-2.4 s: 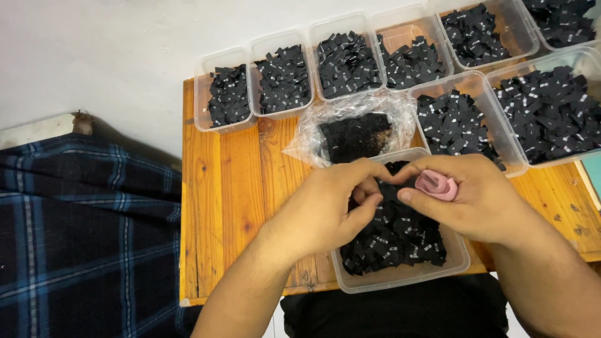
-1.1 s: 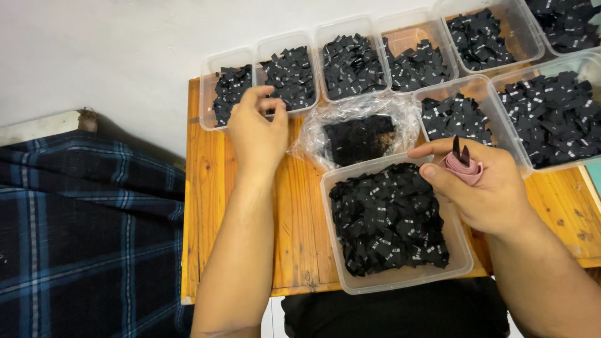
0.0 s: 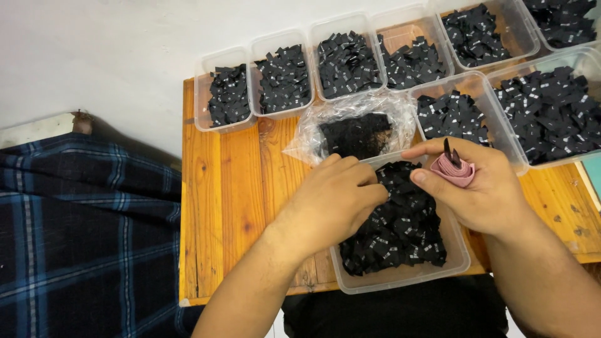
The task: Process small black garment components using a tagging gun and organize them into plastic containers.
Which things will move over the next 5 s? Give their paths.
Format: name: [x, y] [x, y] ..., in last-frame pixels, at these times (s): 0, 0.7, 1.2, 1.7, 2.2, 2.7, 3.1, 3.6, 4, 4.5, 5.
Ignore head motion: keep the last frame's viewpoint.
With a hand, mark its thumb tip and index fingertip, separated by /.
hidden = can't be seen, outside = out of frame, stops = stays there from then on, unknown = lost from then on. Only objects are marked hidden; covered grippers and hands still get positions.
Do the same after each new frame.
pink-handled thread snips: [454, 167] [447, 182] outside [575, 31] [453, 127] [431, 166] [428, 171] [431, 159] [431, 158] [434, 153] [411, 165]
small black fabric label: hidden [403, 193] [570, 42] hidden hidden hidden hidden hidden hidden hidden hidden
small black fabric label: hidden hidden hidden hidden hidden [376, 192] [382, 183] [300, 121] hidden hidden hidden
small black fabric label: hidden hidden hidden hidden hidden hidden hidden hidden hidden [385, 145] [380, 173]
left hand: [374, 197]/[372, 205] [383, 193]/[392, 192] [377, 221]/[371, 227] [359, 207]/[367, 211] [338, 209]/[354, 216] [371, 196]/[375, 195] [374, 187]/[380, 186] [295, 130]/[298, 115] [280, 122]/[282, 114] [368, 172]/[382, 155] [373, 177]/[380, 166]
right hand: [414, 175]/[408, 159] [412, 194]/[418, 199] [582, 34]/[578, 51] [572, 33]/[587, 46] [430, 139]/[420, 119] [401, 178]/[391, 166] [395, 184]/[395, 184] [400, 168]/[399, 169] [400, 165]/[399, 166] [396, 162]/[392, 154] [383, 178]/[397, 186]

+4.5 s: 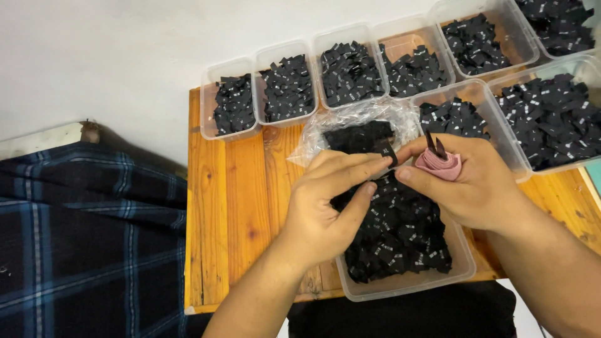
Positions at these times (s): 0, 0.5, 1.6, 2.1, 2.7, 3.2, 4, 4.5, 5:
pink-handled thread snips: [439, 161] [417, 174] [423, 164] [389, 172] [383, 170] [383, 169] [417, 135] [426, 125] [430, 125]
small black fabric label: [390, 155] [385, 183] [367, 165] [365, 160] [370, 161] [370, 160] [231, 109] hidden hidden
left hand: [374, 182]/[388, 165] [378, 187]/[386, 176] [366, 170]/[362, 163] [360, 165]/[357, 159] [364, 167]/[363, 159] [363, 165]/[363, 158] [223, 117]/[229, 101] [362, 200]/[373, 198] [370, 219]/[360, 225]
right hand: [401, 171]/[397, 163] [388, 187]/[402, 195] [393, 177]/[392, 166] [391, 172]/[397, 190] [387, 171]/[390, 191] [387, 167]/[386, 189] [425, 133]/[404, 135] [432, 127]/[425, 113] [434, 127]/[426, 114]

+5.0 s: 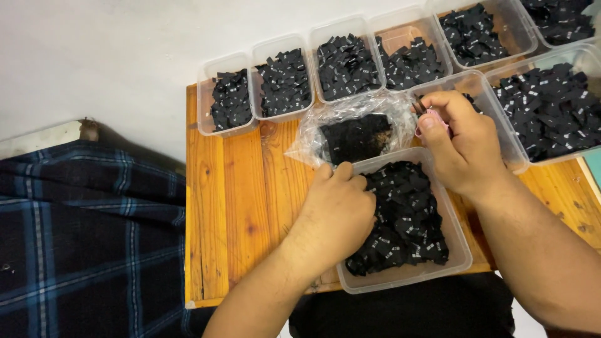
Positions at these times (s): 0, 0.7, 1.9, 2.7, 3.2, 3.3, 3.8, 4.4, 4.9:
pink-handled thread snips: [426, 115] [422, 134] [425, 155] [395, 156] [390, 158] stops
small black fabric label: hidden [371, 170] [383, 157] [370, 150] [371, 153] stops
left hand: [368, 211]/[357, 217] [369, 174]/[367, 178] [379, 167]/[379, 158] [367, 157]/[368, 147] [369, 159]/[371, 153] [369, 160]/[371, 153] [371, 162]/[372, 155] stops
right hand: [430, 117]/[423, 105] [422, 133]/[403, 128] [398, 164]/[394, 150] [397, 162]/[394, 166] [395, 164]/[389, 166] [394, 164]/[388, 165] [394, 164]/[390, 169] stops

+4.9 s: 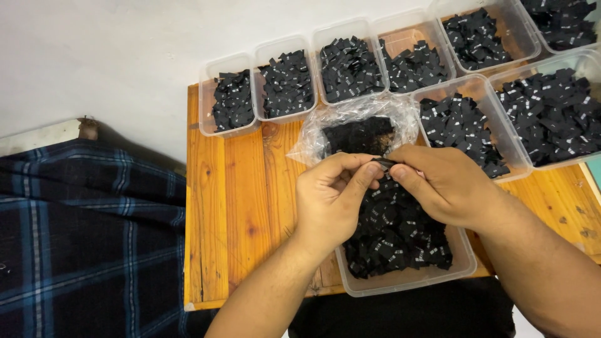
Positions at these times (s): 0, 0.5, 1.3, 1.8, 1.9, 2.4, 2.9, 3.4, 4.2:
pink-handled thread snips: [393, 165] [395, 164] [393, 166] [393, 164] [393, 165] [391, 166] [390, 166] [430, 155] [431, 160]
left hand: [375, 168]/[377, 163] [375, 168]/[378, 161] [376, 170]/[382, 165] [376, 169]/[381, 163] [376, 169]/[381, 167] [375, 164]/[380, 164] [374, 164]/[379, 165] [367, 169]/[376, 154] [363, 163]/[372, 152]
right hand: [399, 170]/[393, 174] [400, 169]/[392, 173] [395, 170]/[386, 175] [396, 171]/[392, 175] [396, 172]/[391, 174] [394, 166]/[386, 173] [394, 166]/[385, 175] [411, 160]/[403, 147] [398, 166]/[400, 153]

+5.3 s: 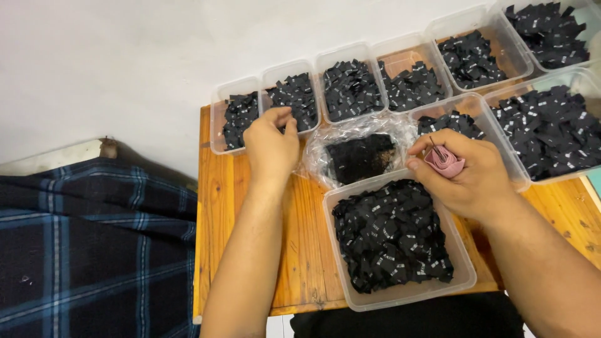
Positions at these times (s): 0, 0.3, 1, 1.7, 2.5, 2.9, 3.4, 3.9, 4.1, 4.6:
pink-handled thread snips: [442, 160] [442, 159] [435, 162] [422, 195] [430, 179] [430, 180] [426, 180] [429, 177] [413, 176] [394, 174]
small black fabric label: hidden hidden hidden [388, 193] [392, 183] [392, 182] [393, 179] [385, 172] [379, 171] [369, 168]
left hand: [289, 120]/[290, 110] [337, 150]/[342, 142] [368, 220]/[385, 215] [385, 210]/[388, 177] [385, 191]/[387, 181] [388, 184]/[390, 177] [386, 180]/[390, 171] [378, 177]/[382, 171] [374, 175]/[377, 171] [365, 169]/[367, 168]
right hand: [410, 164]/[412, 155] [411, 161]/[411, 154] [404, 164]/[408, 156] [396, 198]/[393, 195] [397, 184]/[395, 179] [396, 185]/[398, 181] [395, 184]/[395, 180] [399, 184]/[400, 165] [410, 173]/[392, 172] [395, 178]/[397, 183]

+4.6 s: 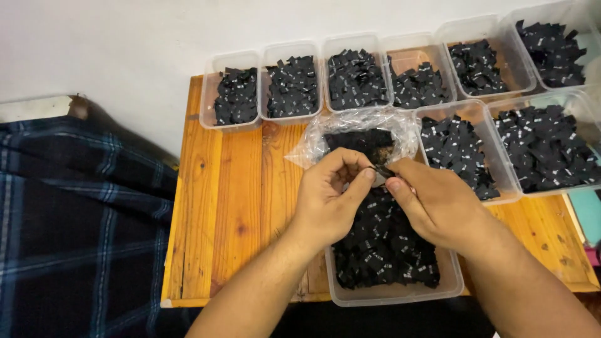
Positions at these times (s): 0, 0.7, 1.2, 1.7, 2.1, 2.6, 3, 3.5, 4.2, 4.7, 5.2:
pink-handled thread snips: [393, 177] [393, 177] [393, 177] [396, 174] [393, 177] [393, 174] [405, 174] [413, 172] [423, 176] [428, 173] [430, 171]
small black fabric label: [374, 168] [375, 168] [373, 169] [373, 166] [372, 167] [369, 164] [367, 163] [367, 169] [392, 178] [396, 171] [387, 166]
left hand: [370, 168]/[372, 167] [373, 168]/[375, 167] [373, 168]/[374, 168] [370, 166]/[373, 165] [369, 168]/[374, 172] [365, 163]/[370, 165] [366, 164]/[368, 157] [370, 170]/[373, 162] [403, 181]/[396, 152] [385, 170]/[396, 158] [383, 171]/[386, 165]
right hand: [394, 181]/[393, 186] [395, 181]/[392, 187] [393, 180]/[390, 186] [400, 176]/[393, 182] [395, 178]/[393, 188] [397, 177]/[390, 184] [397, 184]/[396, 163] [414, 170]/[397, 165] [399, 183]/[396, 180] [403, 181]/[402, 178] [433, 169]/[406, 173]

